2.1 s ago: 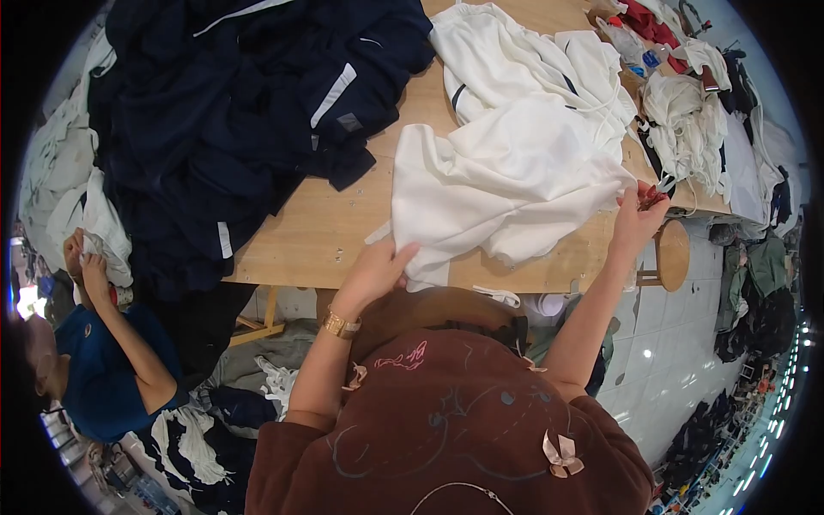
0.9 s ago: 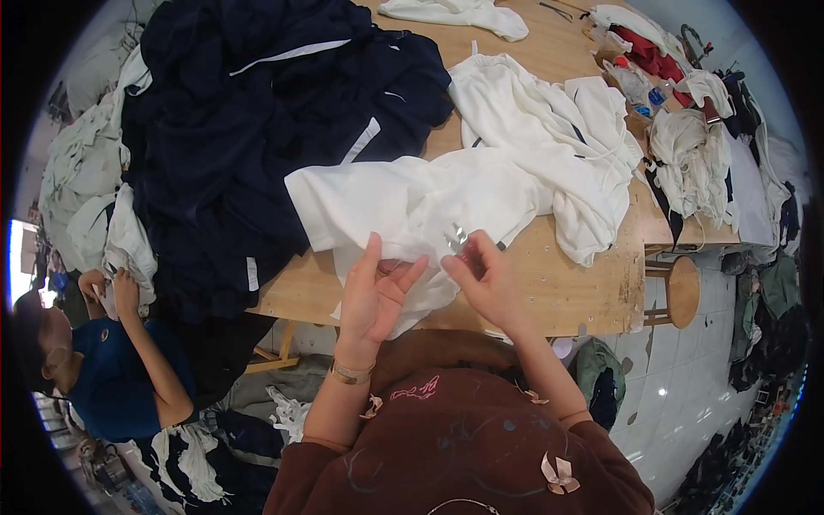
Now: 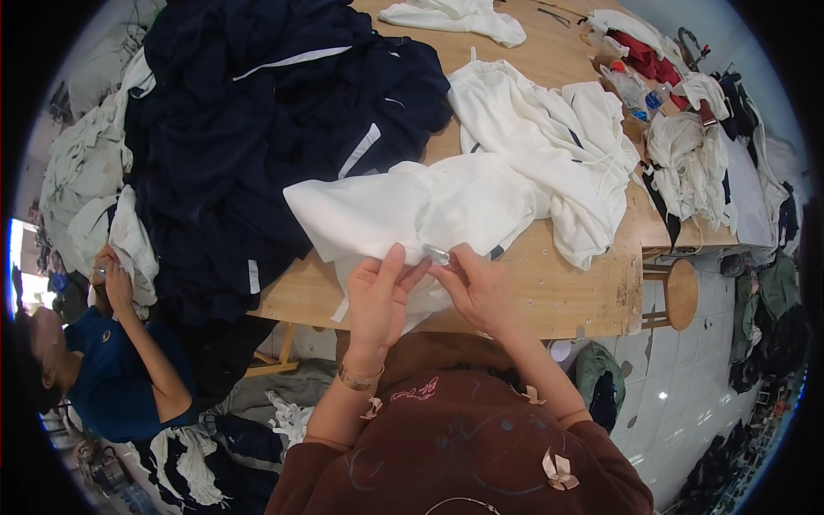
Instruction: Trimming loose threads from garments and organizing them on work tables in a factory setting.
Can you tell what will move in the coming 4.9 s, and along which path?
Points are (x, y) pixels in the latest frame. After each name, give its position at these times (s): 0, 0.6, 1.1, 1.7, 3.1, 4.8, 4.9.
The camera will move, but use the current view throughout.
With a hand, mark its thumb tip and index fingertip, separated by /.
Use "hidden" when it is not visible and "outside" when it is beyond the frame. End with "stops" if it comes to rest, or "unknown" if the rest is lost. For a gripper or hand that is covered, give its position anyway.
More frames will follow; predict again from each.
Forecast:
red-handled thread snips: (442, 257) (440, 259) (442, 254) (445, 253) (439, 263) (496, 222) (495, 221)
left hand: (395, 248)/(409, 241) (395, 250)/(409, 240) (396, 252)/(406, 236) (397, 253)/(406, 237) (392, 255)/(404, 245) (420, 243)/(422, 254) (417, 242)/(421, 254)
right hand: (433, 272)/(455, 267) (430, 272)/(453, 267) (434, 269)/(452, 258) (436, 267)/(458, 260) (435, 276)/(453, 269) (460, 237)/(479, 240) (460, 237)/(479, 240)

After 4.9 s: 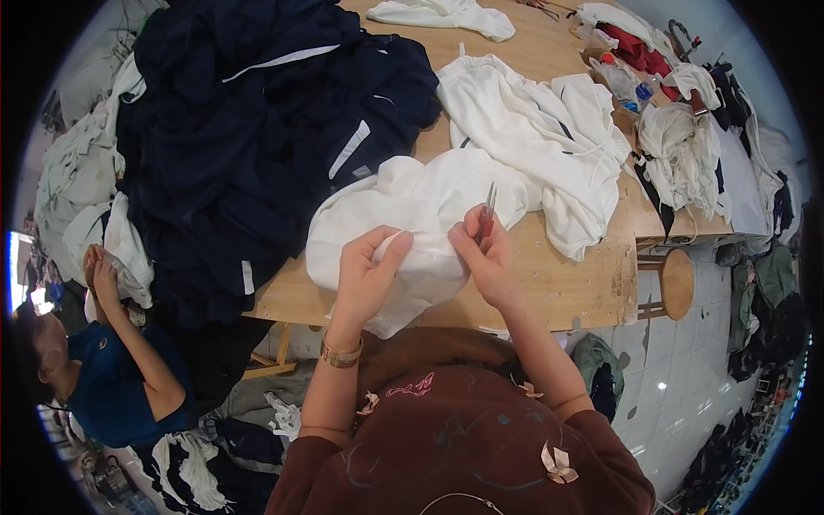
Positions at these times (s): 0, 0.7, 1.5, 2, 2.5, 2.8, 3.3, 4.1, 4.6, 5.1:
white shorts with navy side stripe: (415, 225) (422, 220) (409, 227) (402, 228) (425, 205) (446, 228) (423, 247) (424, 248) (426, 257) (426, 260)
red-handled thread snips: (487, 214) (460, 250) (510, 207) (464, 267) (628, 194) (637, 141) (603, 244) (547, 238) (510, 218) (523, 220)
left hand: (409, 237)/(413, 249) (407, 213)/(424, 233) (322, 121)/(327, 121) (311, 261)/(317, 275) (262, 209)/(272, 214) (323, 109)/(324, 79) (420, 302)/(408, 251) (408, 228)/(404, 214) (451, 237)/(442, 217) (468, 254)/(459, 223)
right hand: (452, 231)/(471, 234) (446, 266)/(468, 258) (486, 212)/(497, 217) (443, 287)/(462, 260) (567, 215)/(599, 210) (607, 128)/(626, 143) (586, 230)/(598, 241) (534, 228)/(550, 239) (473, 225)/(498, 229) (486, 228)/(510, 231)

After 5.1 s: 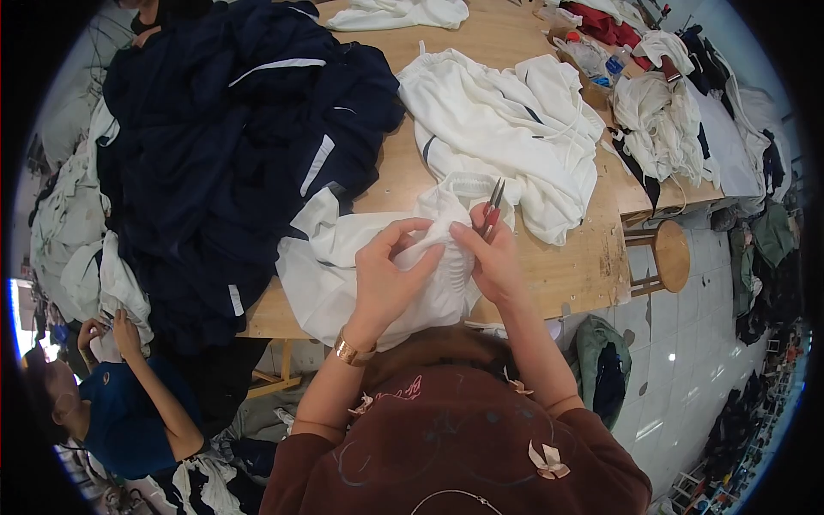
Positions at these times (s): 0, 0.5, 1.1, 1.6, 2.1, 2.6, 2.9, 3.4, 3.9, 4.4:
white shorts with navy side stripe: (399, 264) (399, 258) (399, 258) (400, 260) (439, 259) (438, 262) (432, 263) (431, 259) (430, 253) hidden
red-handled thread snips: (491, 212) (466, 240) (452, 250) (481, 222) (602, 219) (580, 245) (577, 244) (482, 259) stops
left hand: (438, 254)/(425, 224) (420, 239)/(411, 226) (421, 249)/(415, 232) (432, 250)/(424, 232) (360, 285)/(362, 271) (456, 291)/(444, 278) (460, 285)/(457, 273) (433, 243)/(428, 245) (439, 250)/(434, 248) unknown
right hand: (453, 226)/(479, 226) (452, 247)/(476, 249) (439, 258)/(466, 254) (455, 233)/(473, 239) (585, 220)/(593, 223) (566, 250)/(569, 251) (564, 250)/(572, 249) (464, 266)/(488, 269) (471, 266)/(493, 269) (475, 266)/(496, 271)

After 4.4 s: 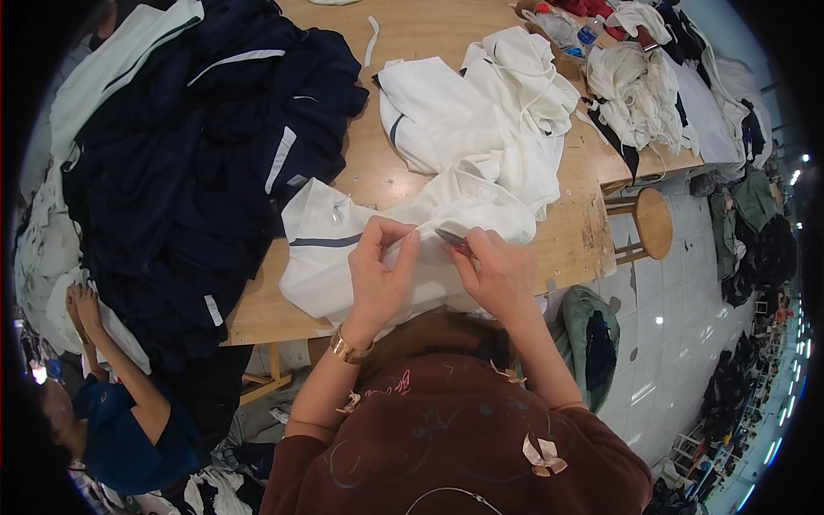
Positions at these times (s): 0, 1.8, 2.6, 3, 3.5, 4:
red-handled thread snips: (456, 241) (567, 224) (574, 238) stops
white fabric strip: hidden (376, 305) (285, 197) (300, 197) stops
white garment with navy trim: (435, 113) (435, 113) (431, 118) outside (405, 2) (405, 2)
white shorts with drawstring: (524, 100) (524, 100) (524, 100) (524, 100) (503, 58) (481, 45)
right hand: (454, 250)/(476, 254) (554, 218)/(560, 233) (483, 156)/(506, 131) outside (481, 105)/(486, 82) (532, 117)/(548, 118)

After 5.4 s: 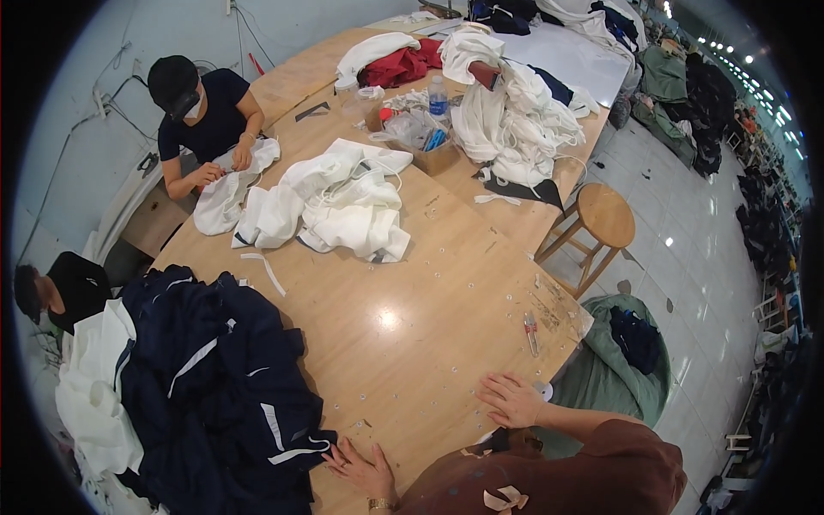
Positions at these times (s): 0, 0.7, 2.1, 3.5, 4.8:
left hand: (375, 449)/(344, 442) (362, 445)/(329, 438) (346, 439)/(321, 440) (361, 438)/(333, 441) (352, 421)/(327, 413)
right hand: (491, 414)/(478, 394) (481, 416)/(472, 398) (584, 457)/(584, 461) (590, 407)/(586, 401) (548, 417)/(542, 421)

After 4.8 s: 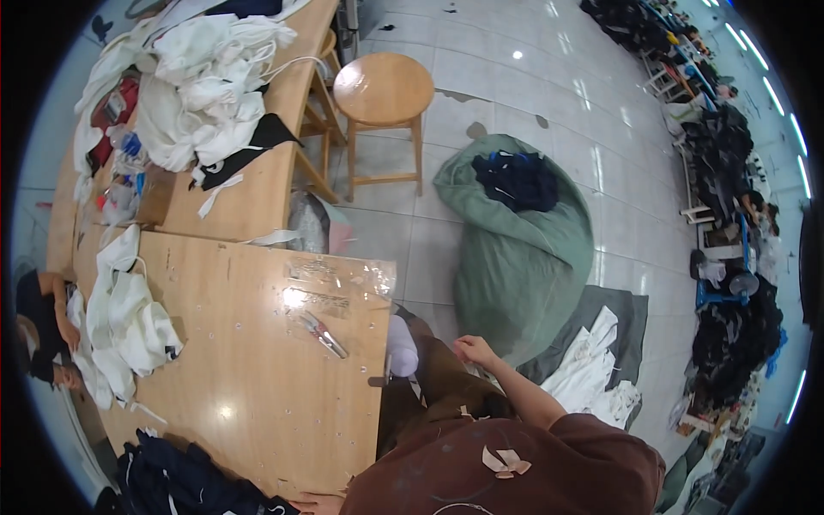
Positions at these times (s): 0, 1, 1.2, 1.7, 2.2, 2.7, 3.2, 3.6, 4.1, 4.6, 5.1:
left hand: (289, 470)/(271, 476) (278, 454)/(262, 471) (266, 473)/(252, 491) (248, 401)/(213, 403) (446, 231)/(425, 201) (529, 256)/(534, 240) (488, 128)/(492, 120) (507, 154)/(513, 155) (514, 132)/(516, 136) (512, 101)/(501, 98) (520, 179)/(520, 167)
right hand: (458, 341)/(456, 346) (409, 336)/(407, 337) (423, 343)/(426, 343) (475, 317)/(475, 311) (538, 329)/(535, 334) (511, 336)/(506, 339) (505, 268)/(498, 271) (491, 249)/(486, 253) (497, 254)/(491, 256) (475, 152)/(461, 156) (502, 184)/(490, 211)

